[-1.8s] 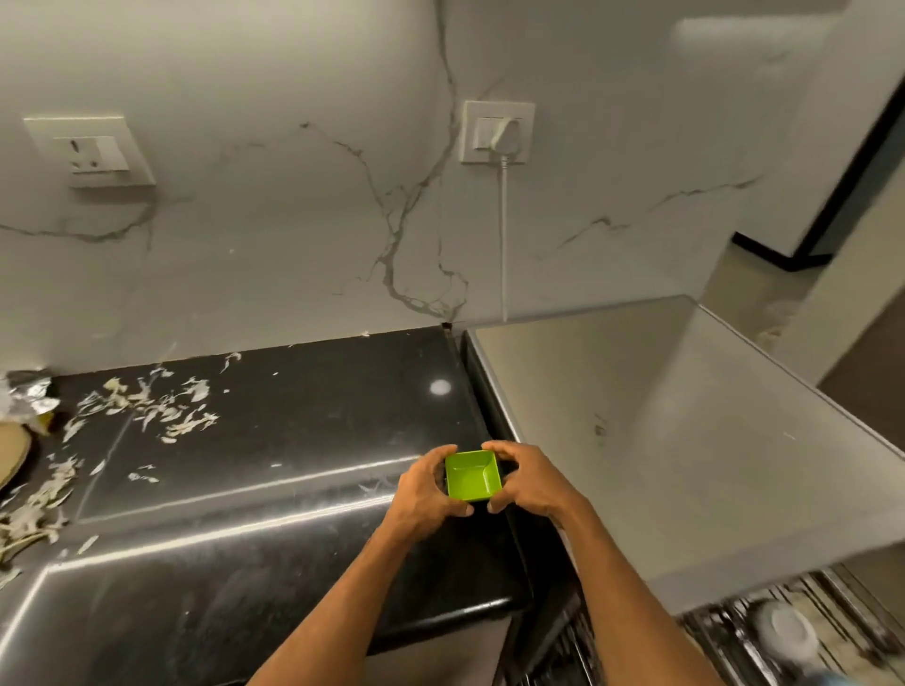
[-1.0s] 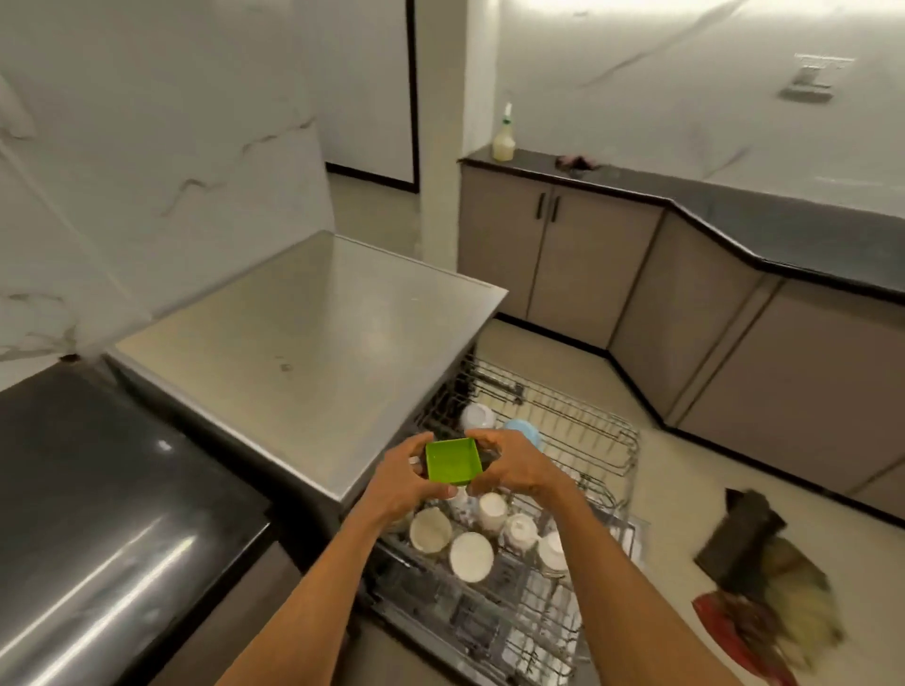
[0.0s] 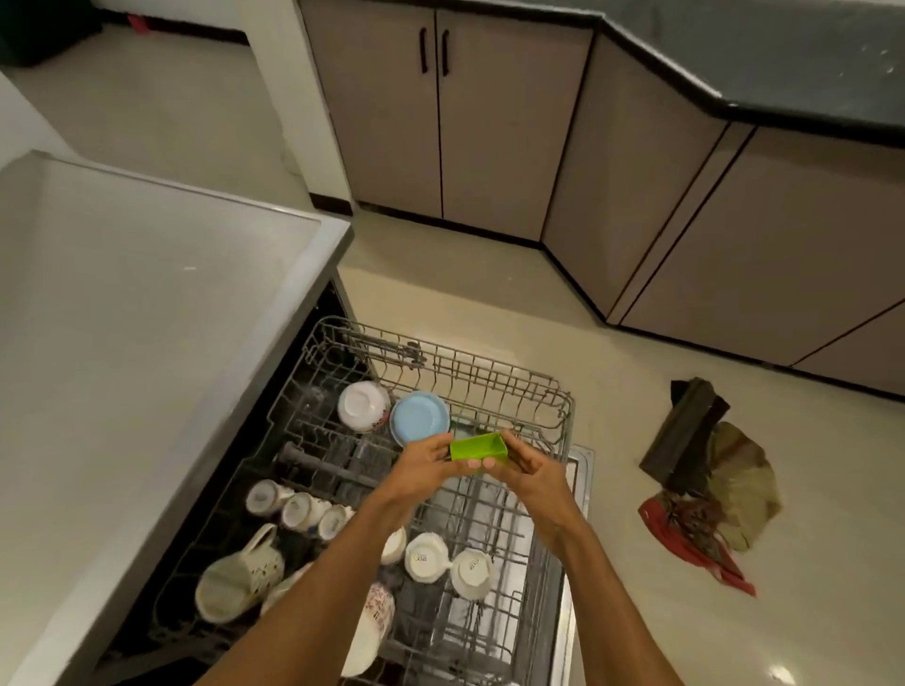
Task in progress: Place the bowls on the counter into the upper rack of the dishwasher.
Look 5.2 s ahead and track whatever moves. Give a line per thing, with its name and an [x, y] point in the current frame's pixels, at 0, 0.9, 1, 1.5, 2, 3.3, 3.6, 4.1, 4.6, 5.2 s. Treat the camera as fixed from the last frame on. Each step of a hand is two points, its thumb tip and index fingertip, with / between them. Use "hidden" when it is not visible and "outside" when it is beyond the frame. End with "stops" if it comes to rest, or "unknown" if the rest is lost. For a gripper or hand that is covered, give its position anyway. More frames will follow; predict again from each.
upper dishwasher wire rack: [389, 502] [389, 502] [389, 502] [389, 502] [389, 502] [389, 502] [389, 502] [417, 506] [408, 501] [334, 475]
left hand: [479, 468]/[467, 443] [464, 430]/[476, 442] [468, 432]/[476, 443] [477, 435]/[472, 433] [469, 440]/[468, 436] [451, 671]/[442, 658] outside [536, 662]/[541, 665] [515, 655]/[524, 649] [411, 614]/[419, 605]
right hand: [482, 470]/[498, 435] [486, 426]/[488, 449] [486, 425]/[492, 452] [487, 423]/[499, 449] [490, 425]/[501, 454] [545, 602]/[566, 625] [562, 598]/[592, 623] [544, 541]/[548, 544] [528, 534]/[533, 549] [445, 502]/[448, 509]

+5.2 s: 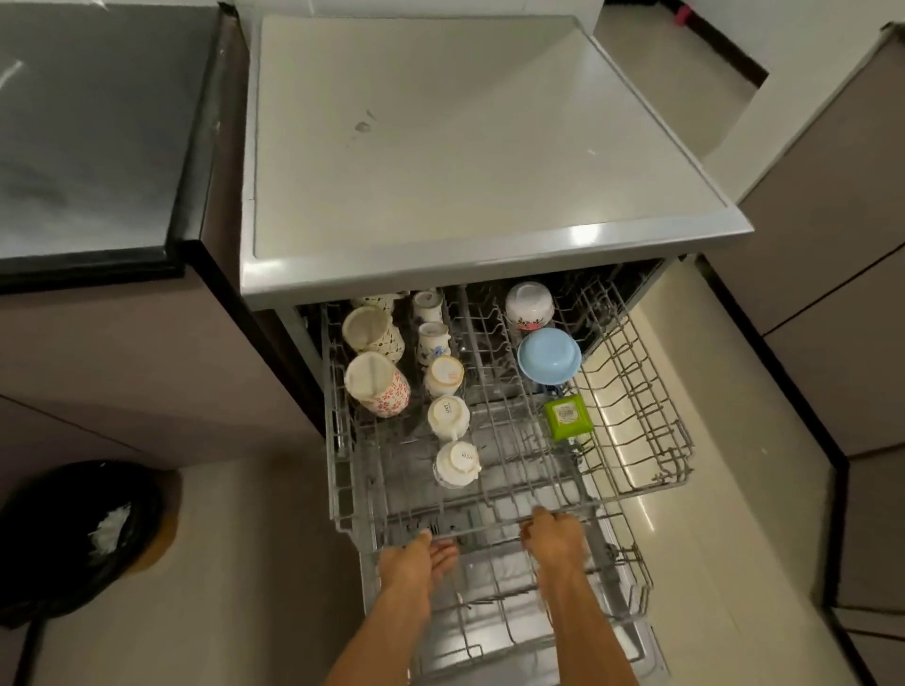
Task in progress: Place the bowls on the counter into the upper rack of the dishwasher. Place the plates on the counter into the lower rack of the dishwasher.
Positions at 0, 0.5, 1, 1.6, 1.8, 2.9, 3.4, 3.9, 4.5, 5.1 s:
upper dishwasher wire rack: [492, 389] [478, 324] [468, 306] [466, 294] [464, 292] [426, 321] stops
left hand: [432, 538]/[443, 542] [422, 435]/[427, 440] [402, 364]/[406, 371] [401, 331]/[408, 337] [401, 330]/[404, 336] outside outside outside outside outside
right hand: [536, 511]/[531, 520] [513, 415]/[504, 425] [490, 347]/[485, 362] [487, 314]/[491, 325] [485, 312]/[491, 325] [4, 389]/[20, 397] outside outside outside outside

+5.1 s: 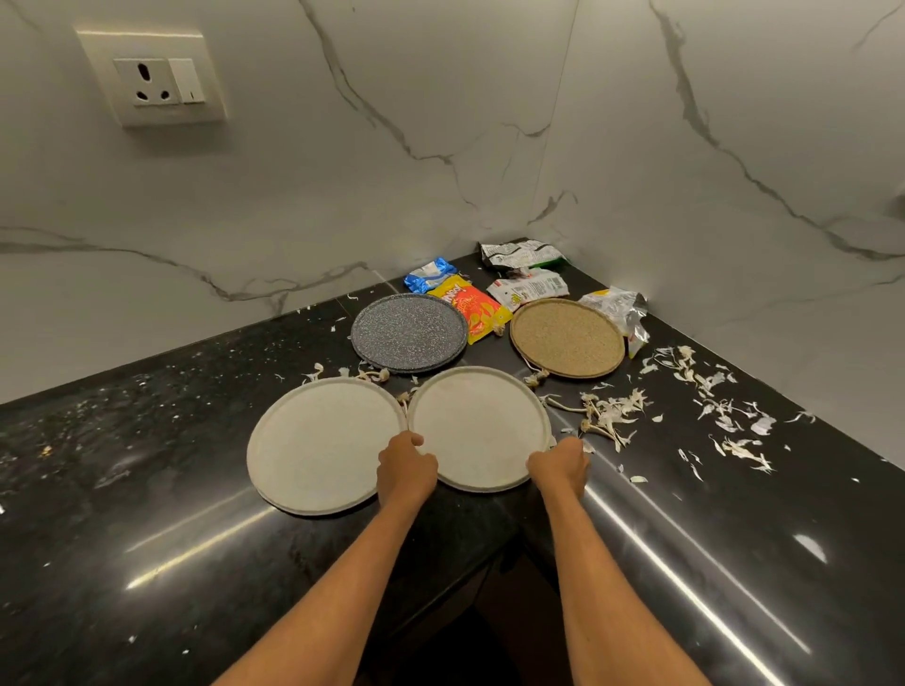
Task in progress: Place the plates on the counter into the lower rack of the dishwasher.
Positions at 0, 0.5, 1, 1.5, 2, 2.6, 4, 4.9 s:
white round plate: [478, 427] [510, 426] [635, 495] outside outside hidden outside outside
left hand: [425, 455]/[416, 438] [450, 455]/[427, 436] [554, 481]/[558, 480] outside outside outside outside outside
right hand: [535, 462]/[557, 450] [570, 486]/[566, 457] [711, 582]/[721, 537] outside unknown

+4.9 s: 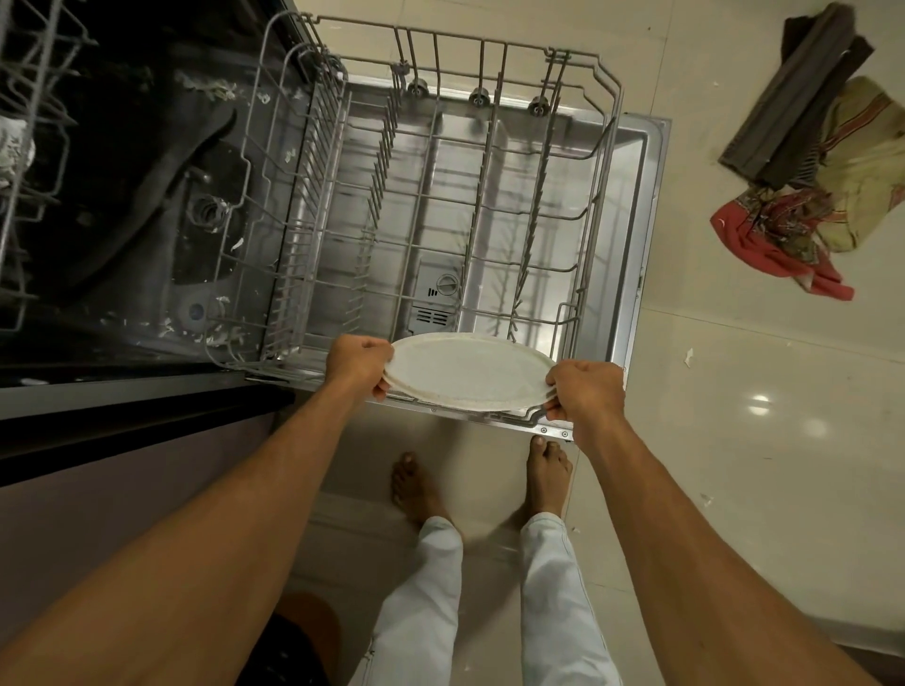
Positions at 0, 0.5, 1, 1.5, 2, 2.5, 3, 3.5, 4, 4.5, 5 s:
white round plate: [470, 372] [466, 355] [464, 353] [449, 362] stops
left hand: [387, 353]/[392, 349] [388, 340]/[399, 339] [380, 326]/[391, 337] [312, 328]/[324, 333] unknown
right hand: [561, 383]/[547, 377] [544, 357]/[545, 353] [547, 352]/[548, 365] [509, 352]/[505, 355] unknown

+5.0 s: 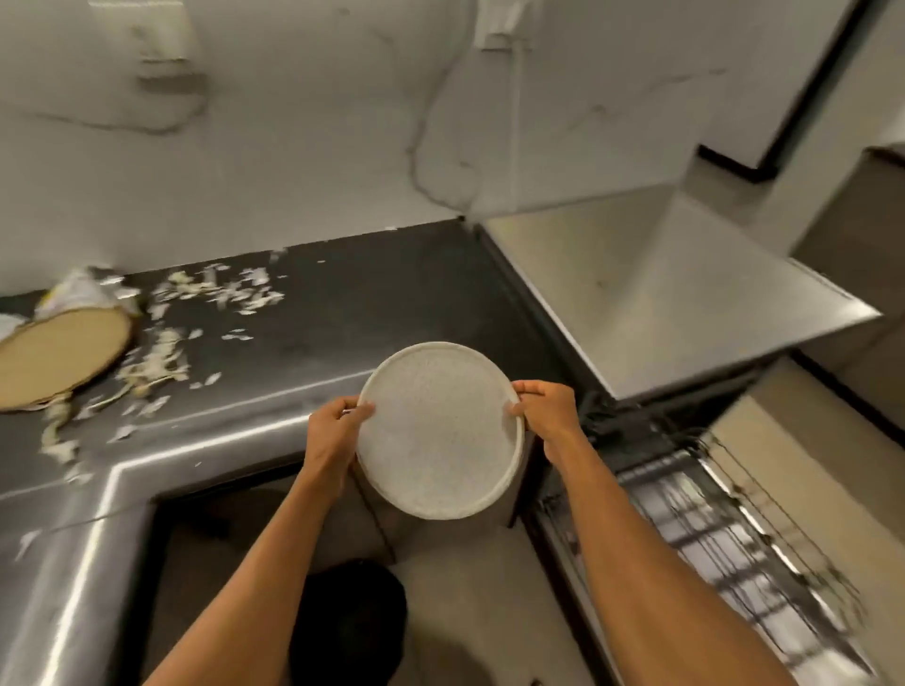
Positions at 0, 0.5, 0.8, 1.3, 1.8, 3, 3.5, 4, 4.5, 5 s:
white round plate: [440, 430] [644, 477] [669, 513] [584, 532] [565, 531] [551, 530] [563, 528] stops
left hand: [370, 408]/[376, 411] [632, 443]/[638, 436] [673, 461]/[683, 461] [595, 474]/[601, 475] [584, 483]/[584, 478] [582, 490]/[576, 480] [571, 479]/[569, 478] [418, 478]/[419, 465] [110, 514]/[115, 505] [22, 460]/[13, 463]
right hand: [512, 415]/[503, 393] [753, 510]/[767, 511] [781, 570]/[779, 564] [661, 570]/[661, 568] [629, 567]/[628, 570] [618, 568]/[615, 570] [627, 529]/[624, 525] [475, 454]/[479, 459] [206, 445]/[212, 449] [118, 383]/[125, 383]

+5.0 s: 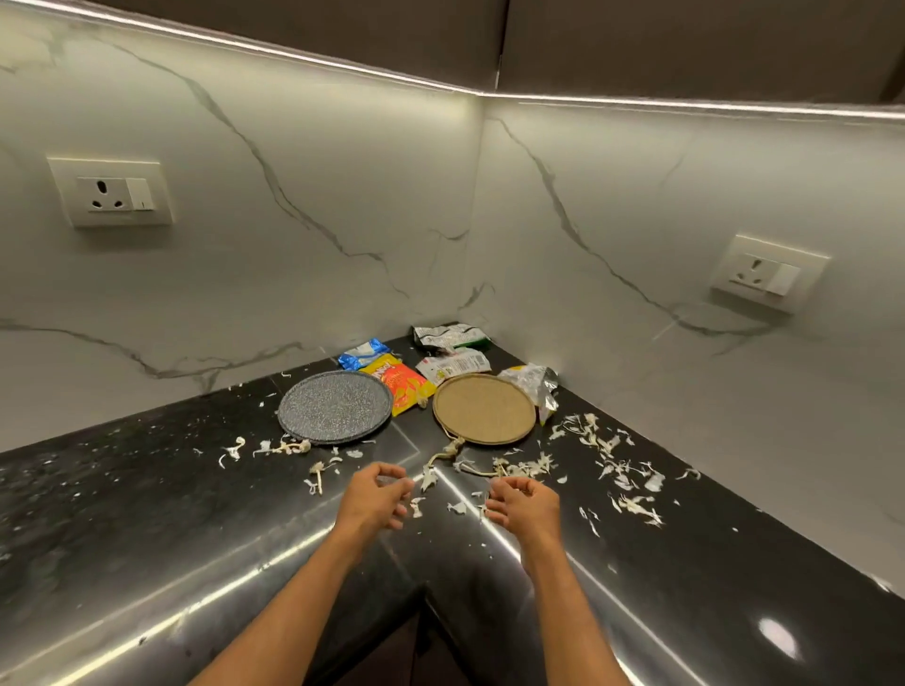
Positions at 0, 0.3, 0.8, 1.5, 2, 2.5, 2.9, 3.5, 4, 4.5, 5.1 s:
tan speckled plate: [484, 409] [484, 409] [483, 407] [477, 412] [494, 441] [591, 651] outside hidden hidden hidden hidden
left hand: [409, 486]/[405, 482] [422, 467]/[414, 462] [429, 433]/[424, 428] [412, 435]/[410, 430] [441, 453]/[441, 443] [504, 644]/[512, 616] outside unknown
right hand: [491, 488]/[494, 491] [495, 457]/[503, 459] [506, 440]/[519, 437] [493, 439]/[496, 440] [541, 485]/[543, 482] outside outside unknown

